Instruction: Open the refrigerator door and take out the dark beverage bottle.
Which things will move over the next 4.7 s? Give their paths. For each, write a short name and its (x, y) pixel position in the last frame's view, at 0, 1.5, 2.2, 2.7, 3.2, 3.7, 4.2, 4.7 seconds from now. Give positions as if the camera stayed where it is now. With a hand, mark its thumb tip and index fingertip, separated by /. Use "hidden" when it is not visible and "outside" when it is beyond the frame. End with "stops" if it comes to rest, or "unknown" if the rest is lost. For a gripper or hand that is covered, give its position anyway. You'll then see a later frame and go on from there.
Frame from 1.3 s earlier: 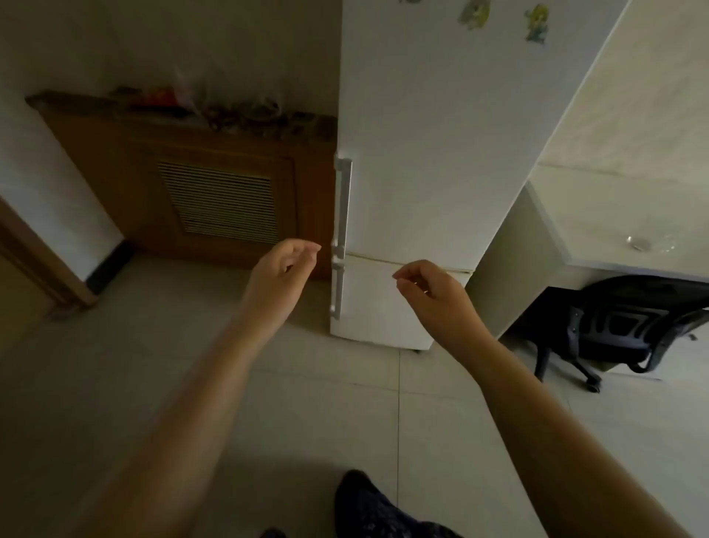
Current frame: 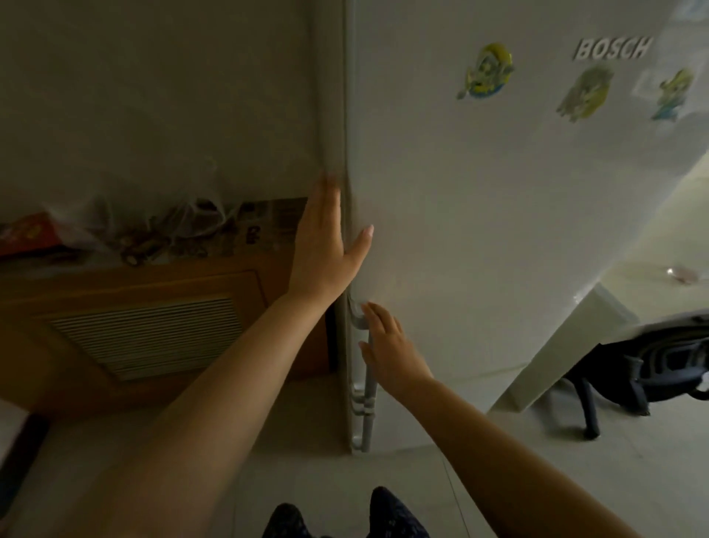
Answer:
white upper refrigerator door: (487, 189) (599, 268) outside outside outside outside stops
left hand: (371, 223)/(329, 175) (516, 383)/(478, 302) outside unknown
right hand: (360, 340)/(365, 300) (473, 484)/(455, 440) outside outside outside outside outside outside

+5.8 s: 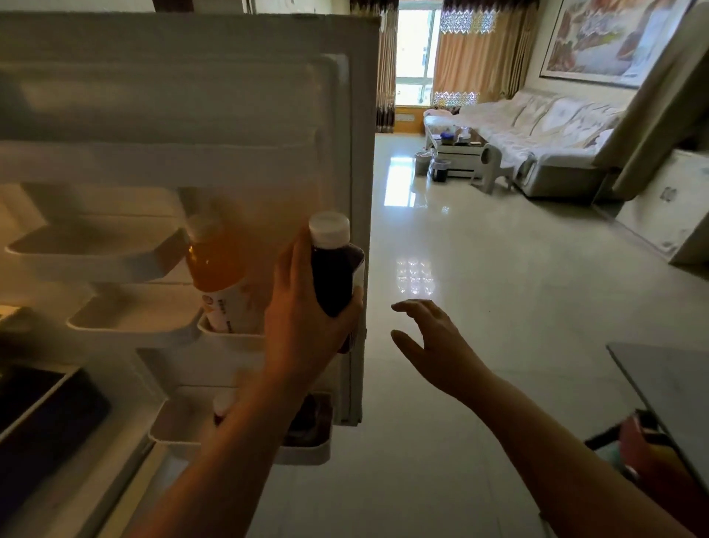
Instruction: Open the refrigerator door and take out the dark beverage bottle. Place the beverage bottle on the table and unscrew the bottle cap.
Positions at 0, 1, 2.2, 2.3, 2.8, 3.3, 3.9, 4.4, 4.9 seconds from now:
dark beverage bottle: (332, 283) (438, 285) (304, 223) (290, 223) (233, 223) (201, 242) (195, 246) stops
white bottle cap: (329, 228) (463, 249) (300, 202) (284, 203) (223, 208) (189, 233) (185, 240) (189, 245) (189, 245)
left hand: (361, 292)/(312, 228) (445, 298)/(427, 256) (311, 227)/(286, 210) (296, 227)/(272, 210) (240, 225)/(214, 213) (206, 242)/(177, 236) (204, 247)/(173, 241) (209, 245)/(179, 249) (206, 242)/(180, 249)
right hand: (392, 332)/(393, 303) (472, 294)/(462, 283) (318, 220)/(306, 218) (304, 217)/(293, 215) (253, 210)/(242, 210) (226, 214)/(215, 214) (213, 222)/(203, 223) (196, 226)/(183, 226) (186, 233)/(176, 235)

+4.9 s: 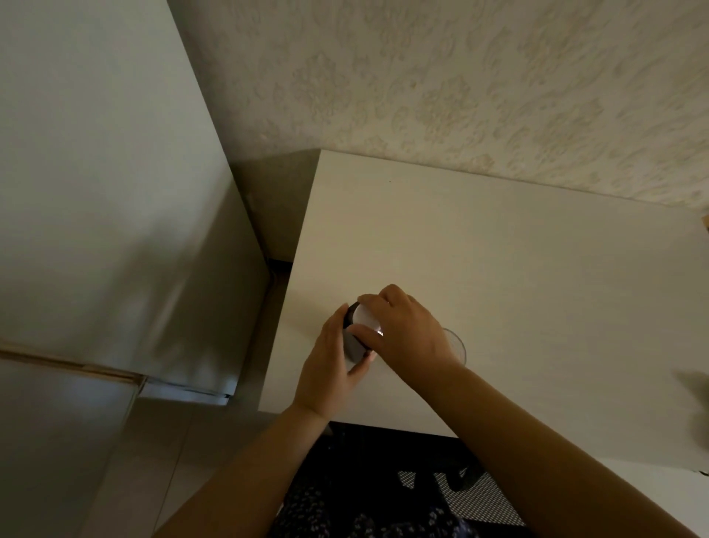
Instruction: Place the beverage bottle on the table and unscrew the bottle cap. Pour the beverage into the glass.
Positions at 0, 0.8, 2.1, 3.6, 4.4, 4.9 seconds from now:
white bottle cap: (367, 317) (363, 320) (365, 315) (507, 335) (501, 361) (506, 362)
right hand: (350, 321)/(356, 294) (364, 331)/(343, 307) (348, 329)/(350, 288) (505, 346)/(504, 319) (498, 373)/(501, 348) (478, 367)/(485, 344)

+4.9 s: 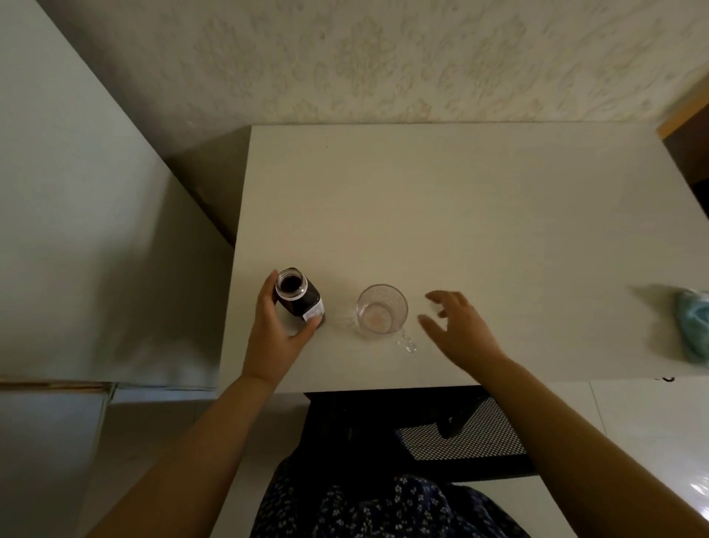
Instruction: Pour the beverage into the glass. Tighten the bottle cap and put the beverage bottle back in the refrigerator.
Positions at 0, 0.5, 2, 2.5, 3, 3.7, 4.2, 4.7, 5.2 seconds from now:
dark beverage bottle: (301, 300) (304, 297) (327, 292) (320, 289) (317, 291) (317, 290) (316, 289) (317, 290) (330, 295)
left hand: (318, 317)/(279, 274) (320, 316)/(288, 271) (327, 319)/(347, 269) (319, 317)/(348, 269) (315, 320)/(348, 273) (314, 319)/(349, 273) (313, 315)/(349, 274) (316, 317)/(349, 272) (344, 316)/(335, 264)
right hand: (420, 316)/(427, 293) (397, 338)/(401, 302) (400, 334)/(404, 298) (399, 334)/(404, 297) (399, 334)/(404, 296) (401, 336)/(407, 295) (402, 335)/(409, 295) (402, 337)/(410, 296) (445, 321)/(444, 288)

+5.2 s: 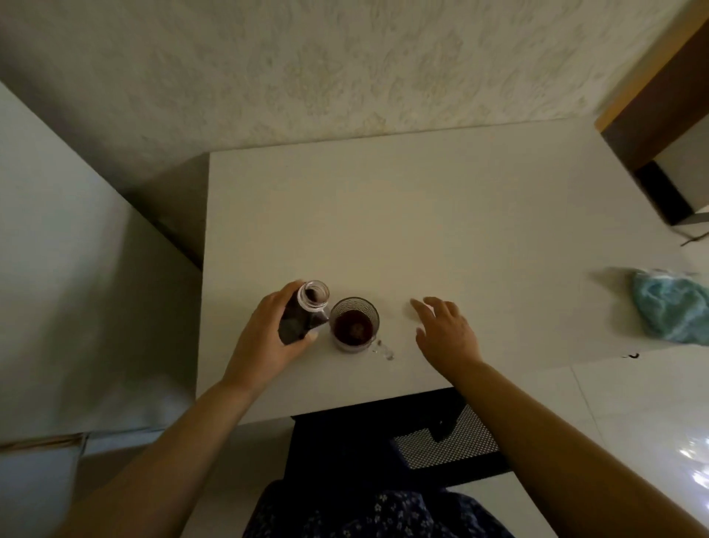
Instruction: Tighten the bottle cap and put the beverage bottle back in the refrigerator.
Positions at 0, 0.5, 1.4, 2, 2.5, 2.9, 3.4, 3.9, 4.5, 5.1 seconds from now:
dark beverage bottle: (300, 315) (290, 323) (280, 334) (277, 338) (275, 339) (274, 339) (276, 337) (280, 335) (280, 332) (259, 339)
left hand: (317, 334)/(301, 284) (310, 341)/(286, 296) (301, 344)/(268, 296) (300, 345)/(268, 301) (299, 342)/(264, 299) (298, 344)/(260, 297) (298, 343)/(262, 295) (299, 341)/(265, 293) (303, 344)/(271, 295) (278, 350)/(246, 305)
right hand: (418, 326)/(415, 294) (424, 321)/(417, 302) (278, 321)/(254, 303) (248, 327)/(241, 295) (266, 328)/(242, 300) (271, 317)/(258, 298) (269, 320)/(265, 299) (276, 319)/(261, 297) (272, 344)/(255, 296) (287, 326)/(286, 290)

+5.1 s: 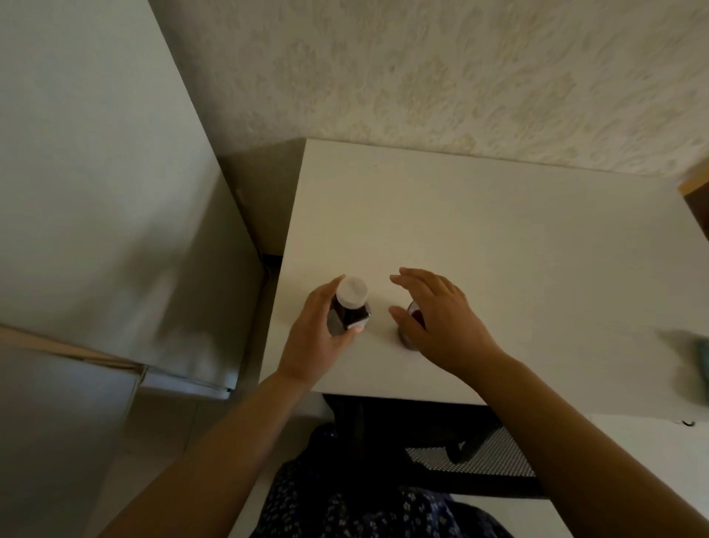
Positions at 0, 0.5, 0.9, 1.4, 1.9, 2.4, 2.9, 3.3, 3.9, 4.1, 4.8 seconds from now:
dark beverage bottle: (349, 313) (314, 332) (254, 460) hidden hidden hidden hidden hidden hidden hidden hidden
white bottle cap: (352, 292) (300, 298) (205, 432) hidden hidden hidden hidden hidden hidden hidden hidden
left hand: (363, 328)/(345, 279) (335, 345)/(291, 298) (293, 461)/(202, 431) unknown
right hand: (391, 305)/(391, 273) (410, 314)/(399, 305) (349, 392)/(331, 368) outside unknown

